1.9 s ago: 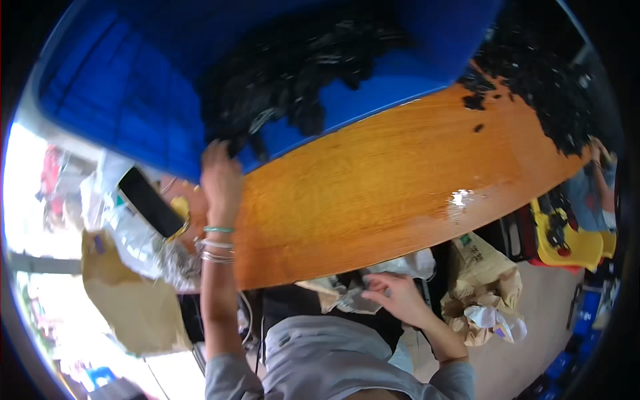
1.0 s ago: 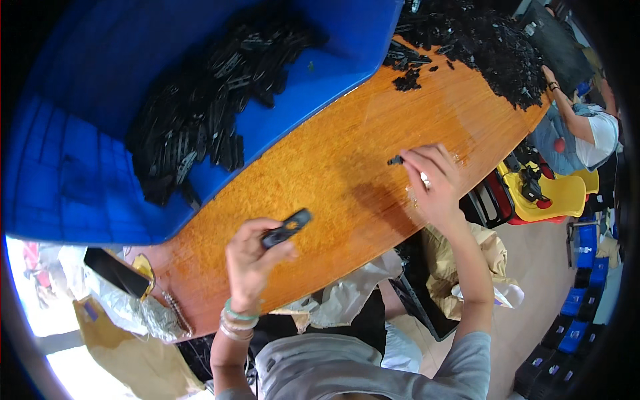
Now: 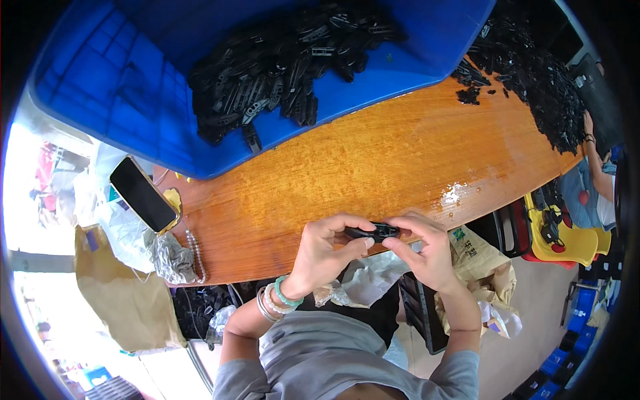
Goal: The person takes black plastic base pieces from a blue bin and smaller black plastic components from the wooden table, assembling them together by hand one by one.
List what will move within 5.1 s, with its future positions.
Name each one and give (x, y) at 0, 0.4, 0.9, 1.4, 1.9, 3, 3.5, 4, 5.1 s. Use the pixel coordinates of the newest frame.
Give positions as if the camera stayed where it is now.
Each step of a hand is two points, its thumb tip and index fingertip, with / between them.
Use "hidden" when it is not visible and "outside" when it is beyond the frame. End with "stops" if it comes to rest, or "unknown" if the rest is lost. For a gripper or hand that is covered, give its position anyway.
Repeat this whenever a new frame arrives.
black plastic base piece: (372, 231) (364, 279) hidden hidden hidden hidden hidden hidden hidden
black plastic base piece: (251, 137) (251, 137) (237, 153) (285, 153) (331, 170) (378, 206) (367, 222) (372, 221) hidden
small black plastic insert: hidden hidden hidden hidden (474, 98) (384, 213) (376, 224) (381, 223) hidden
left hand: (367, 244)/(368, 227) (277, 154)/(257, 145) (229, 161)/(220, 164) (273, 166)/(267, 162) (322, 186)/(315, 171) (382, 232)/(368, 213) (372, 232)/(368, 213) (371, 231)/(369, 216) (312, 119)/(302, 111)
right hand: (384, 243)/(390, 222) (367, 287)/(370, 274) (477, 105)/(473, 96) (472, 93)/(471, 92) (475, 105)/(475, 102) (392, 216)/(390, 202) (388, 226)/(386, 214) (385, 237)/(386, 223) (369, 275)/(370, 260)

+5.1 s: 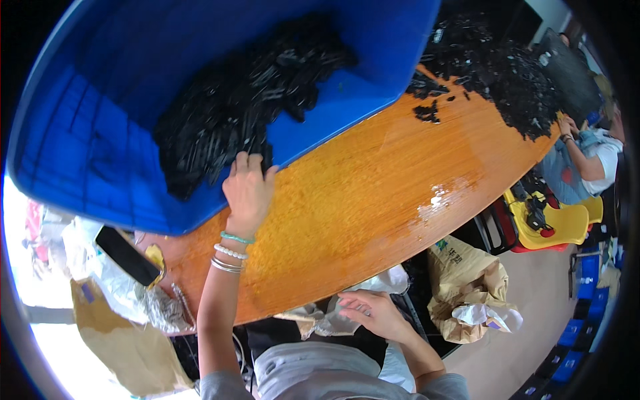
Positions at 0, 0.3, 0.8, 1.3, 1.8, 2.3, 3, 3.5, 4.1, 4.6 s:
black plastic base piece: (266, 158) (272, 160) (275, 162) (285, 205) (310, 239) (353, 262) (346, 276) (351, 312) hidden hidden
black plastic base piece: hidden hidden hidden hidden hidden (253, 164) (253, 164) (253, 164) (253, 168) (269, 170)
small black plastic insert: hidden hidden hidden (422, 145) (429, 211) (396, 258) (360, 273) hidden hidden hidden
small black plastic insert: hidden hidden hidden hidden hidden hidden hidden hidden (431, 113) (436, 132)
left hand: (269, 169)/(258, 163) (267, 177)/(265, 173) (265, 179)/(262, 167) (273, 221)/(266, 209) (299, 253)/(298, 238) (350, 273)/(344, 252) (346, 283)/(344, 269) (281, 202)/(267, 191) (244, 176)/(233, 177) (256, 184)/(249, 164)
right hand: (346, 309)/(345, 294) (430, 152)/(428, 148) (425, 120)/(424, 115) (430, 151)/(432, 147) (433, 218)/(439, 207) (401, 260)/(407, 248) (360, 286)/(363, 266) (352, 319)/(353, 307) (436, 115)/(433, 108) (443, 128)/(439, 121)

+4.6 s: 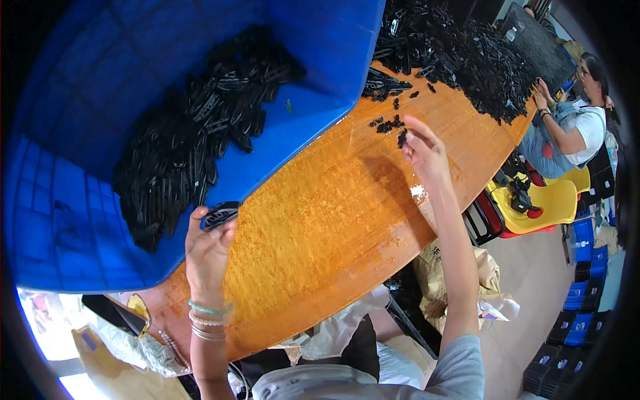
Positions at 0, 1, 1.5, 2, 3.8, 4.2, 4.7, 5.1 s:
black plastic base piece: (220, 215) (351, 314) (350, 320) (343, 315) hidden hidden hidden hidden
black plastic base piece: hidden hidden hidden hidden (264, 257) (308, 290) (329, 304) (331, 319)
small black plastic insert: (402, 138) (366, 308) (361, 314) (355, 309) hidden hidden hidden hidden
small black plastic insert: hidden hidden hidden hidden hidden (355, 310) (346, 309) (339, 317)
left hand: (213, 228)/(202, 207) (346, 315)/(341, 295) (350, 323)/(347, 303) (344, 320)/(339, 304) (257, 269)/(249, 247) (301, 302)/(295, 286) (325, 316)/(318, 301) (333, 328)/(328, 303)
right hand: (409, 133)/(404, 125) (377, 316)/(381, 308) (370, 317)/(374, 308) (358, 317)/(363, 297) (418, 309)/(417, 309) (372, 311)/(368, 303) (352, 315)/(355, 307) (348, 315)/(349, 309)

